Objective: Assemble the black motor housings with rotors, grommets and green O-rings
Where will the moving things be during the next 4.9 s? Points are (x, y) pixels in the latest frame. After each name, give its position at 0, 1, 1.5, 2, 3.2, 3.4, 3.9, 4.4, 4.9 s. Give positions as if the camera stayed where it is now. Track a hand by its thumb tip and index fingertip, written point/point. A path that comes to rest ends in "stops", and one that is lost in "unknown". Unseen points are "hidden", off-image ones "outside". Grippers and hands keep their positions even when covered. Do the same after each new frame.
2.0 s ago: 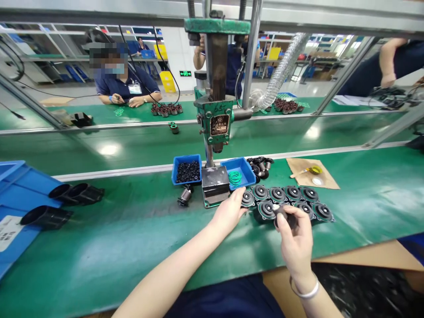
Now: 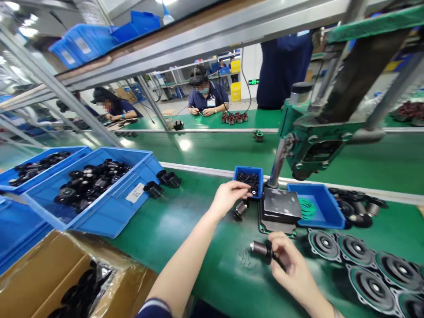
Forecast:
black motor housing: (172, 180) (172, 180) (172, 180) (171, 180) (218, 233) (218, 240) (232, 250) (237, 256) (250, 265)
rotor with black impeller: (262, 251) (270, 244) (268, 245) (267, 248) (261, 253) (261, 262) stops
small black grommet: (250, 188) (259, 238) (257, 238) (256, 243) (251, 249) (250, 256) hidden hidden hidden
left hand: (247, 193)/(251, 191) (259, 238)/(259, 229) (251, 255)/(254, 226) (177, 183)/(177, 181) (227, 237)/(217, 227) (221, 232)/(222, 230) (233, 243)/(234, 236) (237, 254)/(237, 242) (262, 278)/(259, 248)
right hand: (271, 257)/(274, 255) (279, 256)/(281, 249) (278, 249)/(280, 245) (276, 249)/(275, 247) (267, 256)/(272, 252) (271, 265)/(271, 258) (265, 267)/(270, 256) (258, 273)/(258, 260) (262, 272)/(257, 261)

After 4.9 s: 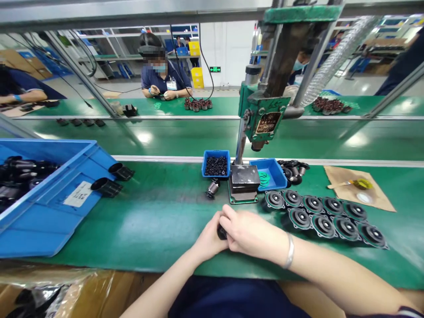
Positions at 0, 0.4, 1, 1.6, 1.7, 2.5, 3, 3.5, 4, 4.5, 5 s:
black motor housing: (223, 231) (227, 229) (231, 226) (233, 225) (234, 225) (235, 223) (236, 223) (238, 225) (276, 217) stops
rotor with black impeller: (214, 186) (214, 186) (214, 186) (214, 186) (214, 186) (214, 186) (214, 186) (214, 186) (214, 186) (215, 194) (222, 209)
rotor with black impeller: (210, 193) (210, 193) (210, 193) (210, 193) (210, 193) (210, 193) (210, 193) (210, 193) (210, 193) (213, 201) (217, 207)
green O-ring: hidden hidden hidden hidden hidden (245, 213) (236, 226) (238, 231) hidden hidden hidden
left hand: (233, 239)/(229, 217) (233, 228)/(234, 217) (237, 239)/(229, 216) (237, 233)/(230, 214) (237, 233)/(230, 213) (234, 231)/(229, 210) (227, 223)/(231, 225) (231, 238)/(234, 217) (232, 230)/(235, 209) (216, 205)/(217, 195) (211, 211)/(221, 203)
right hand: (232, 232)/(228, 225) (198, 245)/(190, 220) (270, 222)/(258, 224) (265, 180)/(267, 177) (262, 180)/(265, 177) (257, 214)/(256, 214) (242, 236)/(244, 225) (248, 242)/(243, 233) (269, 225)/(265, 211) (230, 220)/(225, 205) (219, 215)/(218, 200)

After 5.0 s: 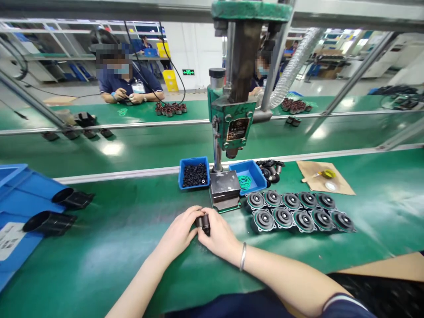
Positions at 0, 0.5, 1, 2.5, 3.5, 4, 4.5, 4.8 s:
black motor housing: (49, 223) (49, 223) (49, 223) (49, 223) (49, 223) (49, 223) (49, 223) (39, 223)
rotor with black impeller: (205, 223) (214, 230) (200, 232) (202, 237) (206, 232) stops
rotor with black impeller: (199, 222) (185, 210) (181, 210) stops
left hand: (193, 227)/(204, 216) (193, 222)/(194, 208) (198, 239)/(200, 231) (205, 174)/(204, 173) (197, 229)/(197, 224) (198, 244)/(193, 217) (137, 228)/(117, 204) (68, 219)/(62, 220)
right hand: (202, 230)/(199, 213) (213, 230)/(208, 207) (211, 233)/(208, 223) (213, 240)/(210, 236) (217, 240)/(215, 233) (219, 236)/(218, 227) (216, 234)/(217, 227) (215, 234)/(217, 226)

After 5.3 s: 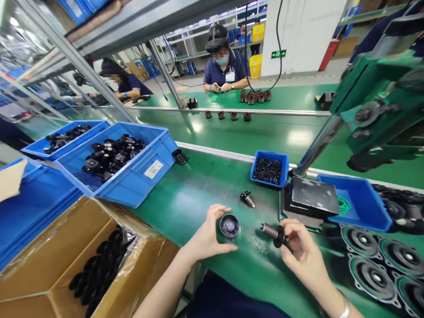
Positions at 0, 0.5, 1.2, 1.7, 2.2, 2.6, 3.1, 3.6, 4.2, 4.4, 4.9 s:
black motor housing: (229, 226) (230, 223) (253, 245) (262, 245) (269, 245) (275, 246) (273, 247) (271, 243) (280, 247) (282, 251) (282, 247)
rotor with black impeller: (274, 233) (273, 233) (273, 249) (274, 247) (276, 245) (276, 244) (275, 245) (272, 242) (282, 246) stops
green O-ring: hidden hidden hidden hidden hidden hidden hidden hidden (322, 232) (284, 241) (281, 255)
left hand: (235, 245)/(226, 210) (241, 226)/(227, 210) (254, 243)/(253, 231) (273, 259)/(270, 223) (276, 254)/(275, 233) (282, 265)/(276, 233) (279, 260)/(274, 234) (273, 254)/(268, 227) (282, 264)/(275, 225) (272, 246)/(278, 241) (266, 244)/(274, 251)
right hand: (281, 243)/(285, 236) (281, 243)/(285, 236) (269, 258)/(275, 245) (277, 252)/(272, 241) (241, 239)/(239, 211) (326, 265)/(306, 253) (308, 270)/(294, 246) (351, 206)/(348, 200) (343, 247)/(328, 236) (296, 256)/(287, 245) (289, 267)/(289, 260)

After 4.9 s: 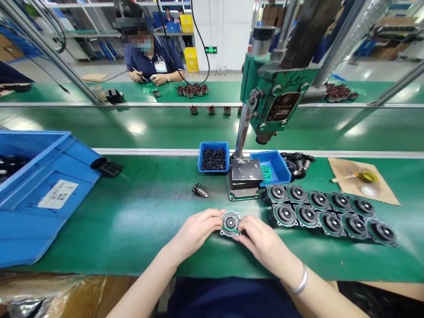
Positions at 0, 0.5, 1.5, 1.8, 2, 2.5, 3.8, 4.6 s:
black motor housing: (231, 223) (230, 225) (261, 205) stops
rotor with black impeller: (199, 191) (199, 191) (199, 191) (199, 191) (201, 192) (202, 219) (208, 222) (206, 228)
left hand: (218, 228)/(225, 230) (221, 234)/(224, 228) (259, 215)/(266, 200) (243, 222)/(244, 203) (204, 202)/(207, 189) (201, 220)/(209, 211) (206, 228)/(207, 220) (219, 162)/(222, 160)
right hand: (238, 237)/(237, 232) (241, 243)/(231, 235) (294, 212)/(284, 204) (274, 171)/(277, 175) (254, 207)/(255, 209) (208, 226)/(201, 212) (219, 229)/(216, 219) (220, 235)/(216, 226)

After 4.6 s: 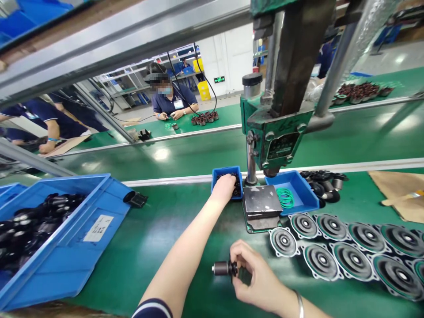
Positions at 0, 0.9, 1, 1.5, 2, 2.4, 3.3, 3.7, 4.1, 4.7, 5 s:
black motor housing: (135, 200) (135, 200) (135, 200) (135, 200) (135, 200) (135, 200) (135, 200) (133, 200) (190, 237) (195, 259) (189, 261)
rotor with black impeller: (225, 268) (229, 263) (228, 262) (233, 256) (234, 253) (234, 255) (236, 257) (231, 262) stops
small black grommet: hidden hidden (234, 180) (222, 202) (223, 249) (223, 249) (222, 255) (222, 258) (223, 253) stops
left hand: (234, 186)/(237, 184) (234, 183)/(237, 182) (233, 182)/(236, 180) (223, 201)/(222, 199) (225, 246)/(222, 249) (223, 245)/(222, 252) (226, 286)/(226, 232) (150, 196)/(137, 190) (194, 247)/(187, 231) (204, 279)/(184, 237) (195, 272)/(182, 235)
right hand: (240, 280)/(235, 268) (240, 270)/(237, 264) (241, 271)/(238, 263) (246, 265)/(244, 258) (246, 264)/(245, 258) (246, 266)/(243, 260) (244, 266)/(245, 259) (242, 270)/(242, 263) (243, 266)/(244, 258) (243, 268)/(244, 260) (243, 269)/(243, 261)

